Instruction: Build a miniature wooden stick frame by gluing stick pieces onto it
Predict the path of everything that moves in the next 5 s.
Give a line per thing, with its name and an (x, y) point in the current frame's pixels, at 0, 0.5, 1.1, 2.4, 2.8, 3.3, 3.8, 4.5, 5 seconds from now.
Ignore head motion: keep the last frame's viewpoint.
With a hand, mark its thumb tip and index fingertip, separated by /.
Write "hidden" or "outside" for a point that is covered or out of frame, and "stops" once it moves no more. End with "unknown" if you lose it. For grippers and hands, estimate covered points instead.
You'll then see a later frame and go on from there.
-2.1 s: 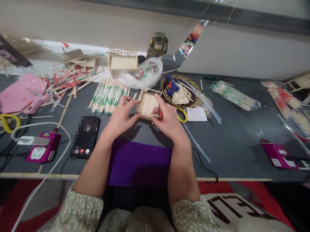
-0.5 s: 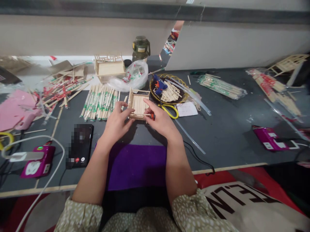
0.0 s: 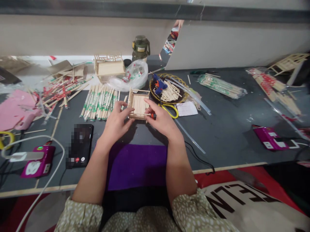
left hand: (131, 118)/(134, 110) (129, 113)/(128, 104) (136, 140)/(142, 140) (146, 108)/(147, 109) (135, 100)/(134, 100) (135, 100)/(134, 101) (128, 115)/(129, 118) (126, 111)/(126, 101) (129, 113)/(129, 106)
right hand: (148, 117)/(141, 99) (147, 118)/(141, 98) (163, 106)/(166, 92) (149, 114)/(149, 102) (146, 118)/(146, 113) (145, 117)/(145, 115) (167, 114)/(166, 113) (179, 110)/(176, 111) (173, 110)/(171, 111)

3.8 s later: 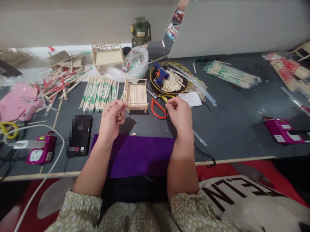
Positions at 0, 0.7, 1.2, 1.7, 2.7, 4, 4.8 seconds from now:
blue hot glue gun: (160, 74) (160, 74) (160, 74) (158, 76) (167, 118) (163, 119) (160, 121)
left hand: (124, 105)/(125, 108) (123, 101)/(124, 91) (125, 103)/(127, 96) (131, 109)/(127, 97) (139, 108)/(138, 104) (136, 107)/(137, 109) (137, 107)/(138, 109)
right hand: (167, 104)/(166, 104) (181, 101)/(177, 102) (173, 101)/(171, 102) (160, 72)/(163, 71) (159, 120)/(163, 124) (157, 123)/(161, 127) (156, 124)/(162, 129)

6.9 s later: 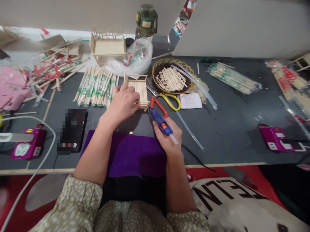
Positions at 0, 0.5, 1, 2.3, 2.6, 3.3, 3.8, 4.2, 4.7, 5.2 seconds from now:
small wooden stick frame with slatted base: (138, 91) (137, 91) (137, 91) (126, 85) (126, 86) (126, 86) (126, 86) (128, 90) (131, 93) (131, 93)
blue hot glue gun: (160, 121) (161, 121) (160, 121) (162, 102) (160, 102) (160, 102) (163, 105) (168, 121) (163, 126) (162, 126)
left hand: (136, 103)/(136, 106) (136, 103)/(136, 106) (138, 103)/(136, 106) (128, 101)/(130, 109) (128, 102)/(130, 109) (129, 102)/(130, 108) (128, 102)/(129, 108) (134, 102)/(134, 108) (131, 97)/(135, 100) (128, 92)/(132, 93)
right hand: (155, 123)/(161, 129) (155, 123)/(162, 129) (155, 123)/(161, 128) (154, 111)/(162, 114) (153, 110)/(161, 114) (153, 111)/(161, 114) (155, 113)/(162, 116) (155, 123)/(161, 127) (156, 126)/(162, 132) (156, 127)/(162, 132)

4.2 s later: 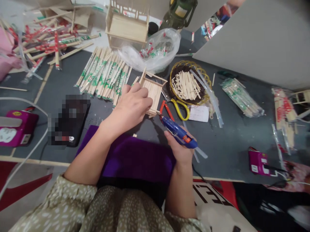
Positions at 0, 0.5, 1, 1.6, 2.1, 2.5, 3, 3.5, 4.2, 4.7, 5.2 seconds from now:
blue hot glue gun: (178, 132) (170, 136) (169, 135) (170, 135) (169, 134) (170, 135) (170, 135) (171, 134) (202, 128) (199, 120) (202, 123)
left hand: (147, 105)/(145, 111) (147, 99)/(149, 102) (145, 93)/(149, 95) (146, 92)/(147, 96) (146, 92)/(147, 96) (145, 93)/(147, 96) (146, 93)/(146, 97) (145, 93)/(146, 97) (117, 69)/(123, 67) (145, 75)/(145, 72) (152, 97)/(158, 93)
right hand: (163, 131)/(168, 135) (163, 133)/(167, 141) (163, 134)/(167, 141) (162, 134)/(168, 142) (162, 135)/(168, 142) (163, 135)/(167, 142) (163, 135)/(168, 142) (163, 133)/(169, 142) (184, 125)/(183, 129) (188, 118)/(180, 121) (190, 119)/(181, 123)

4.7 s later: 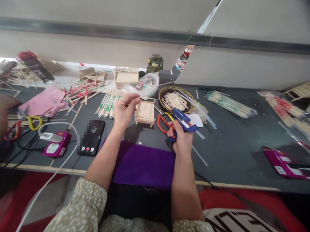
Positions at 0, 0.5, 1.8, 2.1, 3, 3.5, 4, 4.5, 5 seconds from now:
left hand: (139, 98)/(139, 96) (146, 110)/(149, 106) (151, 121)/(153, 121) (151, 120)/(152, 121) (148, 118)/(155, 113) (150, 118)/(158, 111) (151, 118)/(158, 111) (150, 119)/(157, 110) (131, 106)/(134, 105)

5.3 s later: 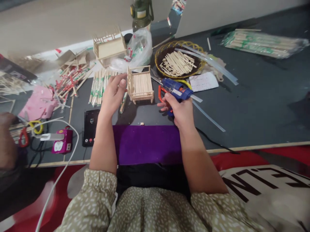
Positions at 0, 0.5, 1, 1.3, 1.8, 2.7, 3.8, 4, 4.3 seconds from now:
blue hot glue gun: (176, 90) (179, 90) (182, 88) (182, 88) (176, 89) (177, 89) (185, 102) (177, 106) (178, 106)
left hand: (125, 80)/(128, 77) (128, 79)/(133, 85) (115, 74)/(119, 80) (122, 77)/(122, 81) (134, 87)/(132, 85) (144, 98)/(142, 95) (150, 97)/(156, 75) (149, 96)/(157, 75) (148, 96)/(156, 72)
right hand: (163, 92)/(166, 96) (165, 91)/(167, 95) (169, 89)/(170, 96) (169, 89)/(170, 95) (164, 90)/(165, 94) (164, 90)/(166, 94) (173, 107)/(172, 113) (165, 110)/(169, 113) (165, 110)/(169, 115)

